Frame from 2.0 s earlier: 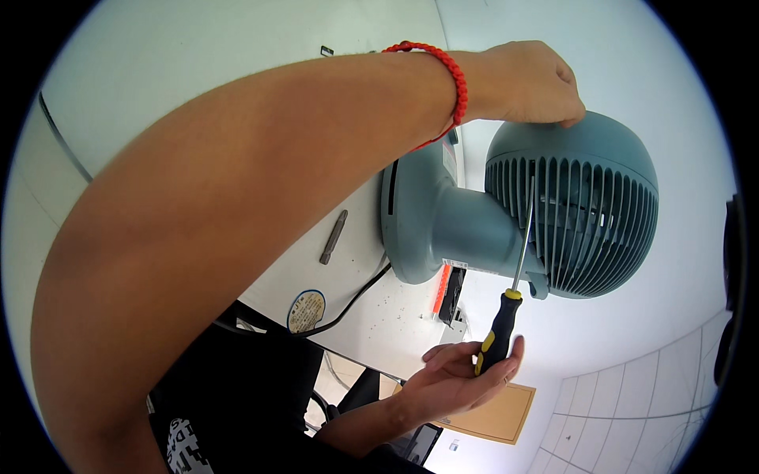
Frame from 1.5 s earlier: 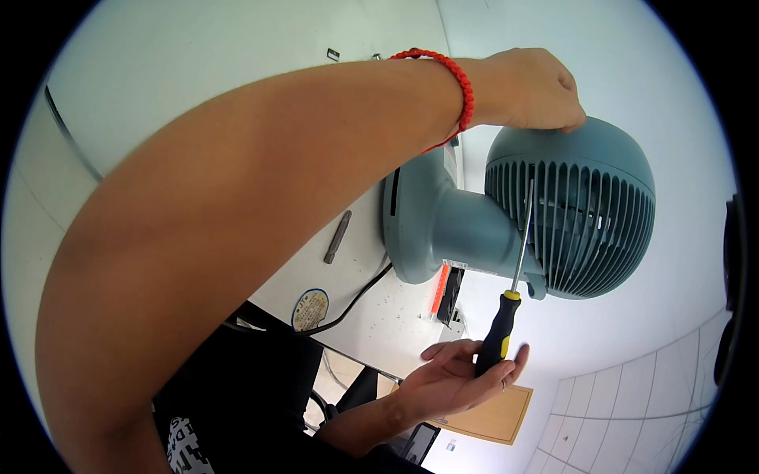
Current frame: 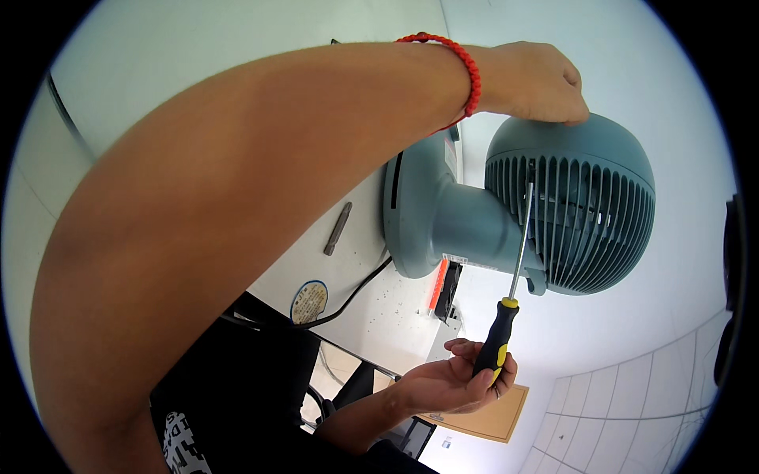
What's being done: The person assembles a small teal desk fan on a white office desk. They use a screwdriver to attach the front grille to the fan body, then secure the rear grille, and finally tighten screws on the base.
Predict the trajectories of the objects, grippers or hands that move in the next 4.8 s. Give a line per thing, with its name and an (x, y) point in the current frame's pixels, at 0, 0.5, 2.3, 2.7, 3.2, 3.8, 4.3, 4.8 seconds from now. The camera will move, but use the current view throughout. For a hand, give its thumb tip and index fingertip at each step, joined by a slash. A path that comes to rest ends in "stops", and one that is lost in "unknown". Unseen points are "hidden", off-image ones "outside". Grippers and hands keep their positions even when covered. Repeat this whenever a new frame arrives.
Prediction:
black and yellow screwdriver: (509, 302) (515, 298) (421, 353) (421, 344) (435, 334) (432, 330) (428, 334) (439, 339)
small metal screw: hidden hidden hidden hidden hidden hidden (444, 303) (465, 276)
left hand: (571, 123)/(564, 120) (572, 123)/(566, 120) outside/(485, 1) outside outside outside outside (540, 2)/outside
right hand: (492, 374)/(509, 354) (504, 366)/(517, 347) (421, 382)/(422, 376) (420, 370)/(419, 362) (431, 356)/(427, 344) (430, 353)/(426, 342) (427, 357)/(422, 347) (438, 370)/(437, 357)

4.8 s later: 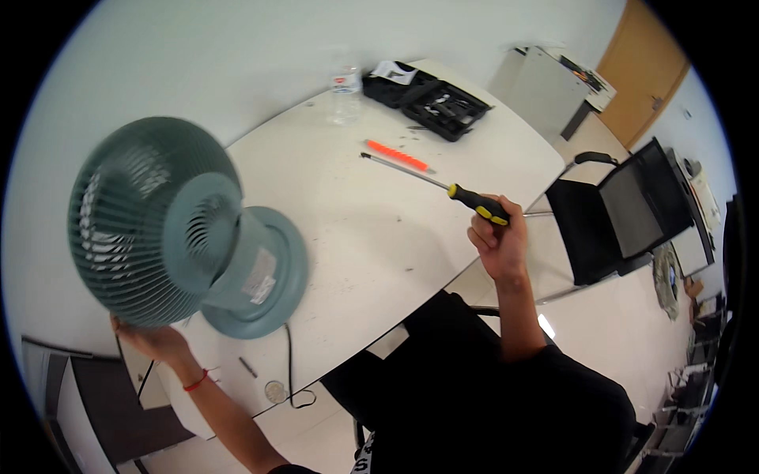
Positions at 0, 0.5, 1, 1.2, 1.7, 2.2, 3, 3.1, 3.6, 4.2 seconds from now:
black and yellow screwdriver: (452, 191) (339, 292) (260, 324) (260, 322) (260, 326) (256, 337) (265, 341) (272, 344) (246, 363) (232, 362)
small metal screw: (362, 154) (207, 295) (144, 326) (144, 324) (147, 325) (141, 334) hidden hidden hidden hidden
left hand: (123, 328)/(112, 304) (144, 326)/(114, 304) (143, 354)/(141, 329) (141, 345)/(139, 319) (133, 339)/(146, 325) (129, 342)/(150, 331) (141, 331)/(161, 321) (147, 329)/(166, 317) (152, 328)/(168, 320) (149, 330)/(166, 326)
right hand: (504, 198)/(477, 198) (407, 262)/(369, 284) (322, 310)/(287, 337) (319, 308)/(287, 338) (319, 311)/(281, 334) (327, 335)/(289, 334) (336, 367)/(313, 331) (340, 376)/(320, 335) (320, 391)/(289, 363) (304, 389)/(268, 361)

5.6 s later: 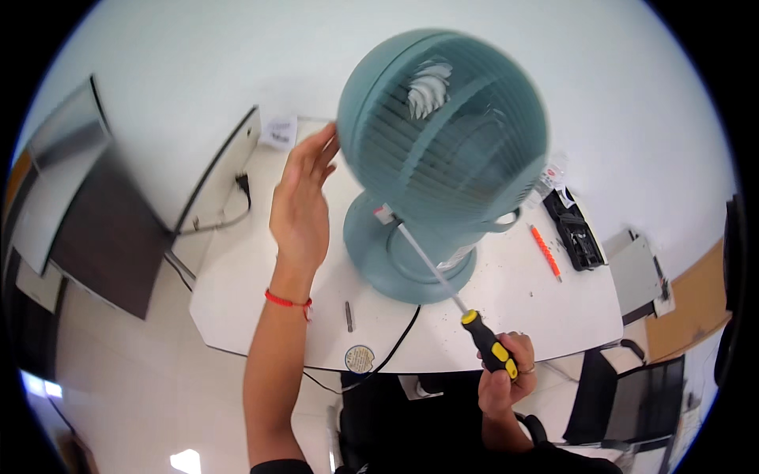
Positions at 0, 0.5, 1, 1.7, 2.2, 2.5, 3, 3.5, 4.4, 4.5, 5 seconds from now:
black and yellow screwdriver: (466, 312) (468, 299) (485, 280) (487, 269) (484, 269) (484, 260) (492, 251) (497, 249) (485, 260) (484, 256) (491, 249)
left hand: (287, 167)/(324, 130) (265, 146)/(339, 119) unknown
right hand: (496, 376)/(502, 336) (493, 378)/(509, 329) (506, 362)/(525, 314) (509, 363)/(532, 310) (504, 362)/(528, 311) (507, 352)/(538, 303) (514, 335)/(565, 295) (528, 338)/(576, 296) (507, 335)/(566, 295) (507, 335)/(567, 290) (506, 330)/(574, 289)

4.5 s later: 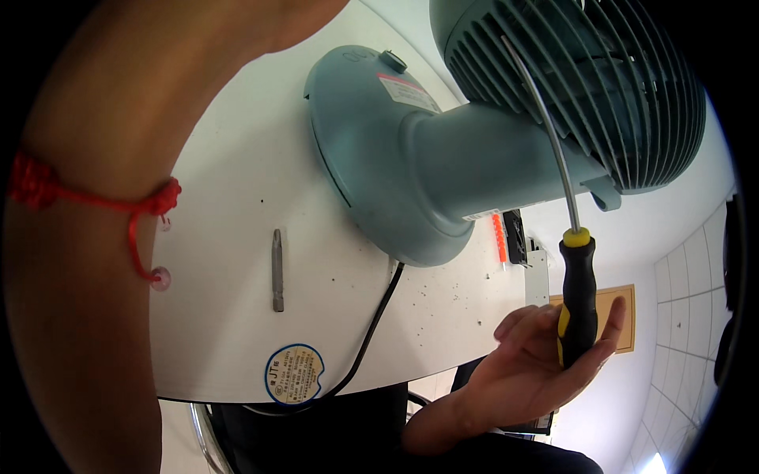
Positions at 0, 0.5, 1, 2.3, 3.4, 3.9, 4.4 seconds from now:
black and yellow screwdriver: (575, 230) (586, 225) (579, 224) (529, 314) (496, 278) stops
left hand: (562, 311)/(571, 293) (644, 283)/(635, 217) unknown
right hand: (609, 351)/(628, 304) (601, 343)/(628, 304) (612, 343)/(615, 295) (526, 367)/(534, 341) (489, 310)/(500, 300) (491, 311)/(504, 302) (481, 314)/(510, 307)

